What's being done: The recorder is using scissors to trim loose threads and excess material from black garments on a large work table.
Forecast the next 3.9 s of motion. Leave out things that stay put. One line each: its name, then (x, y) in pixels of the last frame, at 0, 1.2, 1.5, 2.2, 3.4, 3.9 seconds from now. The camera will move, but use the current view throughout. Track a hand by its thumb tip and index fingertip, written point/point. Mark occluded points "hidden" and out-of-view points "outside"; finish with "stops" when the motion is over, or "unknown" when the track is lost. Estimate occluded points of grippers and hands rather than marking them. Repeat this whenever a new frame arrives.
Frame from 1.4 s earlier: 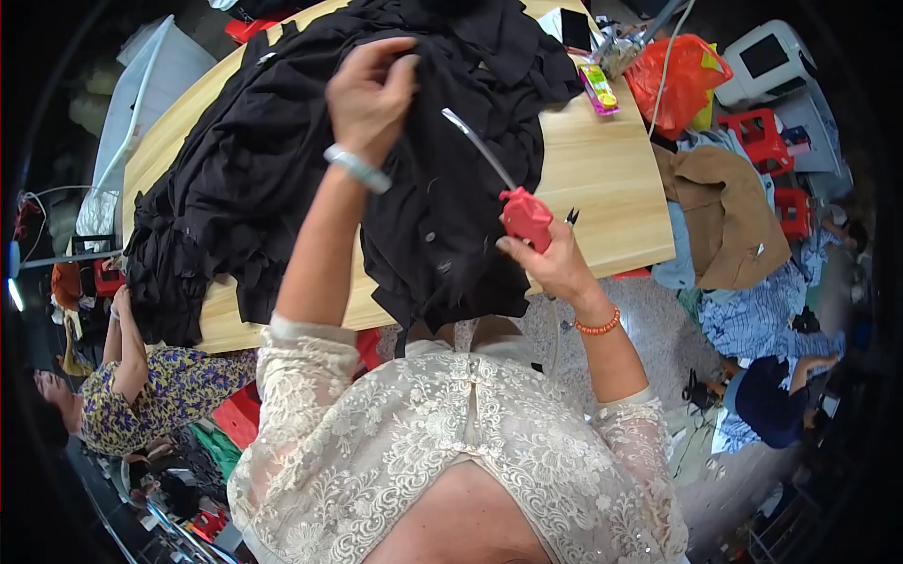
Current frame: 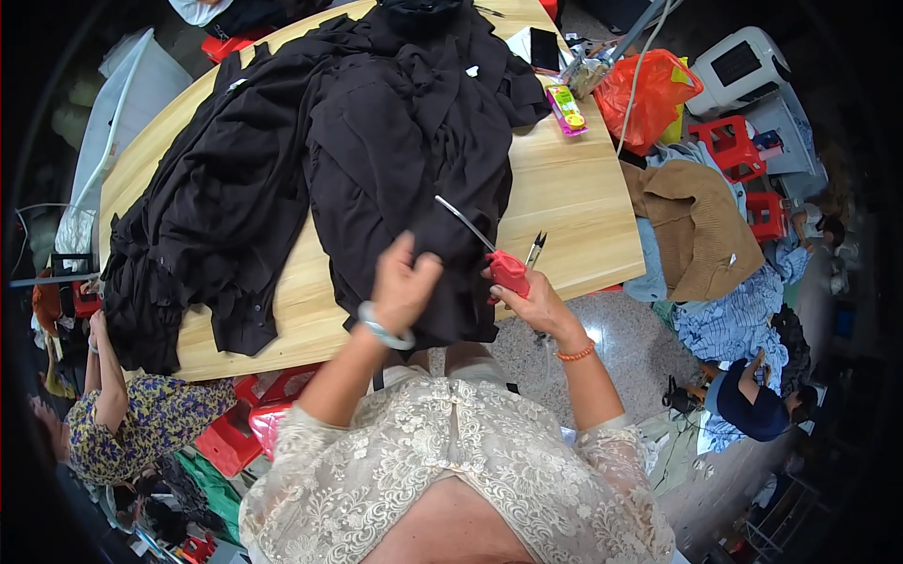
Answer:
red air blow gun with metal nozzle: (505, 271) (478, 257) (470, 251) (451, 237) (470, 276) (461, 289)
black buttoned garment: (409, 190) (367, 173) (353, 175) (349, 166) (362, 175) (374, 178)
left hand: (434, 254)/(442, 242) (347, 228)/(336, 214) (316, 214)/(309, 210) (305, 210)/(325, 208) (373, 230)/(369, 242) (373, 241)/(372, 244)
right hand: (496, 289)/(496, 272) (481, 272)/(473, 249) (471, 266)/(466, 247) (452, 249)/(442, 229) (469, 291)/(471, 271) (466, 307)/(472, 291)

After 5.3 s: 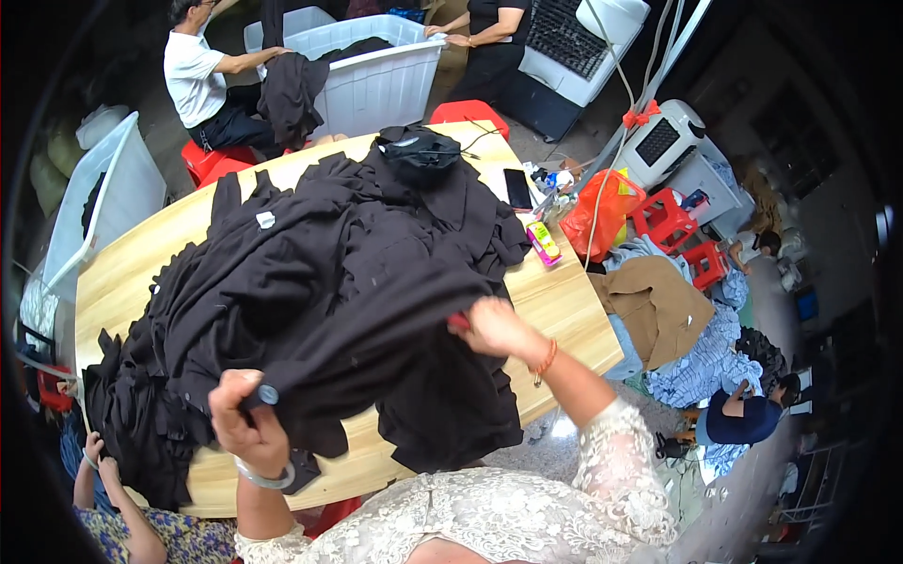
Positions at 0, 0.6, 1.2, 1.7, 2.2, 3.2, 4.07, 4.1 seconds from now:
red air blow gun with metal nozzle: (459, 323) (422, 264) (488, 365) (518, 329) (472, 301) (503, 385) (513, 384) (513, 387)
black buttoned garment: (367, 331) (259, 296) (256, 321) stops
black buttoned garment: hidden (419, 337) (419, 337) (430, 342) (415, 330) (408, 322) stops
left hand: (255, 391)/(248, 381) (224, 409)/(209, 397) (424, 391)/(411, 369) (475, 422)/(478, 404) (362, 405)/(366, 394) (392, 372)/(400, 372) (418, 366)/(417, 370) (418, 367)/(417, 371)
right hand: (453, 326)/(462, 316) (419, 279)/(435, 275) (483, 382)/(496, 381) (512, 354)/(525, 357) (477, 315)/(485, 312) (513, 396)/(514, 380) (519, 394)/(521, 382) (519, 397)/(522, 384)

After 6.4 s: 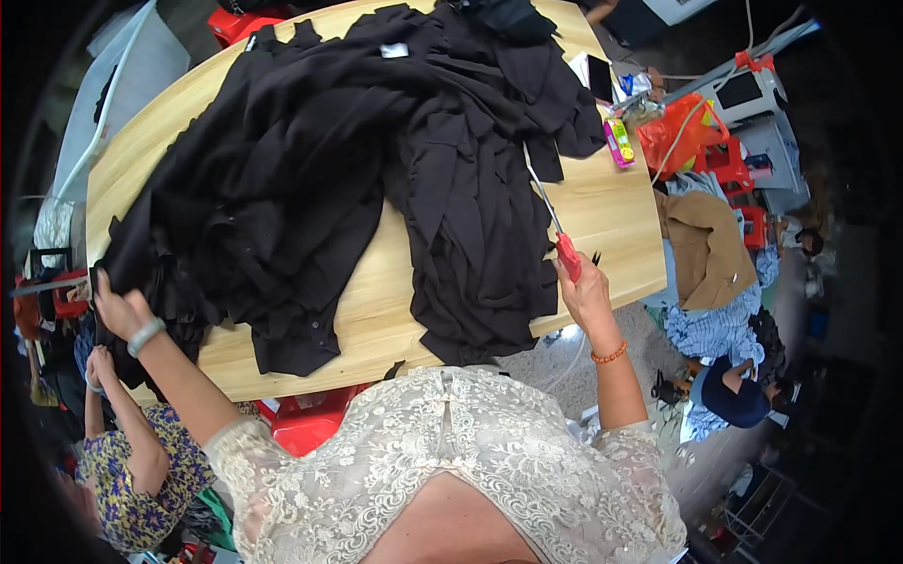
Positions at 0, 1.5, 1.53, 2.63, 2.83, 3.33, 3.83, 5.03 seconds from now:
red air blow gun with metal nozzle: (566, 252) (495, 269) (496, 268) (584, 240) (585, 254) (505, 222) (592, 100) (566, 276)
black buttoned garment: (261, 148) (248, 179) stops
black buttoned garment: (473, 233) (473, 233) (473, 233) (520, 210) (513, 214) (456, 195) (499, 226) (477, 189)
left hand: (97, 271)/(101, 266) (317, 160)/(299, 124) (335, 176)/(318, 139) (505, 76)/(498, 63) (486, 208)/(471, 174) (458, 334)/(450, 323) (399, 297)/(403, 291) (457, 227)/(460, 223)
right hand: (558, 261)/(564, 259) (487, 304)/(509, 275) (490, 301)/(508, 274) (572, 259)/(569, 249) (571, 271)/(570, 262) (496, 263)/(517, 232) (568, 143)/(568, 122) (570, 290)/(574, 273)

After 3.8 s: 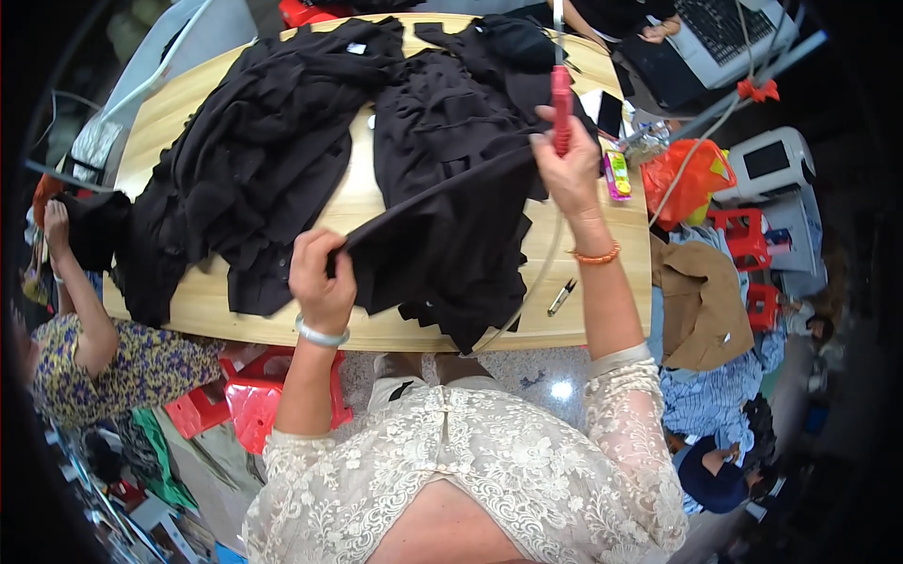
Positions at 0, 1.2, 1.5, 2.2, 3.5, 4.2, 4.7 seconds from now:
red air blow gun with metal nozzle: (560, 102) (520, 282) (507, 283) (574, 253) (517, 313) (518, 325) (534, 331)
black buttoned garment: (444, 204) (449, 185) (447, 186) (461, 190) (450, 201) stops
left hand: (340, 251)/(339, 241) (423, 215)/(427, 213) (420, 217)/(425, 214) (437, 245)/(430, 237) (434, 249)/(433, 244) (411, 252)/(414, 248) (391, 222)/(398, 211)
right hand: (532, 142)/(536, 122) (522, 297)/(530, 281) (512, 299)/(523, 284) (567, 263)/(579, 250) (523, 328)/(533, 315) (519, 339)/(529, 331) (530, 344)/(540, 335)

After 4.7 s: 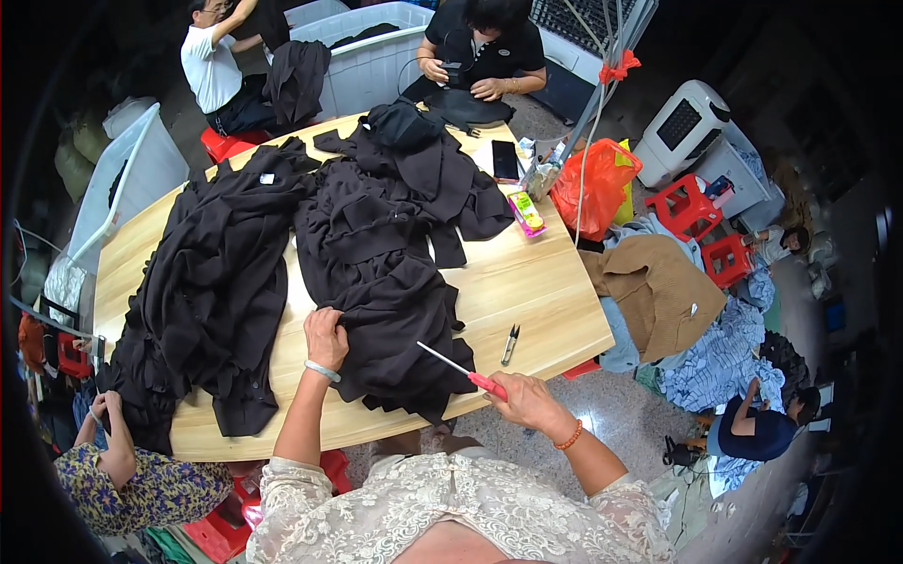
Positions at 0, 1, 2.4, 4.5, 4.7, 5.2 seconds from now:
red air blow gun with metal nozzle: (485, 384) (463, 347) (464, 409) (490, 335) (476, 340) (489, 361)
black buttoned garment: (381, 289) (218, 189) (208, 306) hidden hidden hidden
black buttoned garment: hidden (372, 306) (372, 300) (216, 221) (200, 246) (212, 296)
left hand: (337, 326)/(339, 315) (93, 235)/(98, 227) (386, 382)/(381, 385) (96, 243)/(109, 220) (118, 300)/(118, 302) (415, 385)/(392, 381)
right hand: (486, 396)/(493, 385) (459, 359)/(466, 351) (470, 419)/(477, 410) (478, 348)/(486, 340) (467, 351)/(476, 343) (485, 371)/(493, 361)

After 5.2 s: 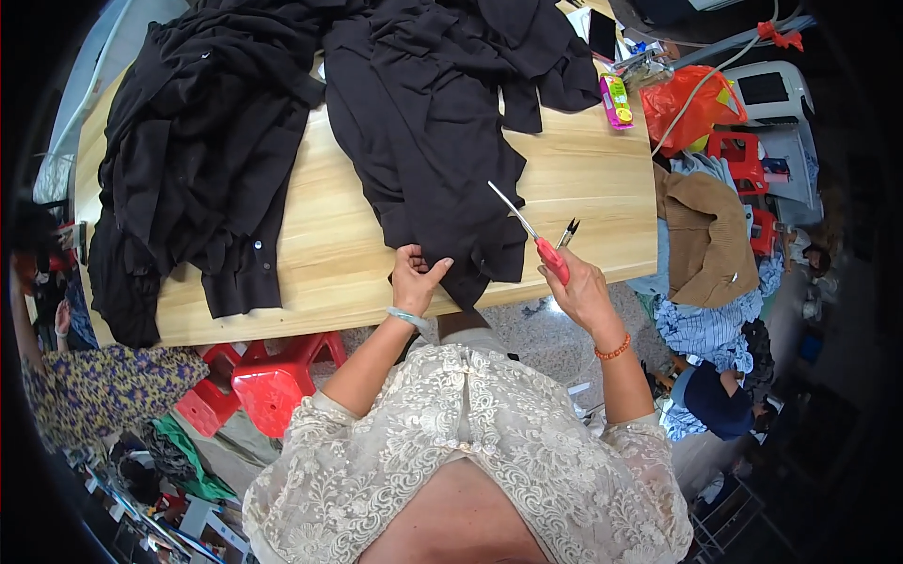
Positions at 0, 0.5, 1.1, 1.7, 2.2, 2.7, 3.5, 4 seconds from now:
red air blow gun with metal nozzle: (550, 258) (549, 307) (537, 310) (553, 308) (560, 309) (554, 283) (444, 156) (463, 165)
black buttoned garment: (423, 155) (449, 171) (447, 177) (443, 167) (435, 163) stops
left hand: (451, 261)/(422, 249) (464, 266)/(451, 248) (449, 276)/(444, 261) (469, 277)/(454, 264) (489, 268)/(473, 263) (457, 280)/(458, 278) (480, 294)/(470, 278) (479, 269)/(479, 266)
right hand: (545, 268)/(553, 258) (552, 318)/(560, 311) (545, 323)/(553, 314) (556, 318)/(564, 312) (561, 319)/(568, 312) (556, 293)/(561, 285) (450, 181)/(456, 140) (560, 208)/(579, 198)

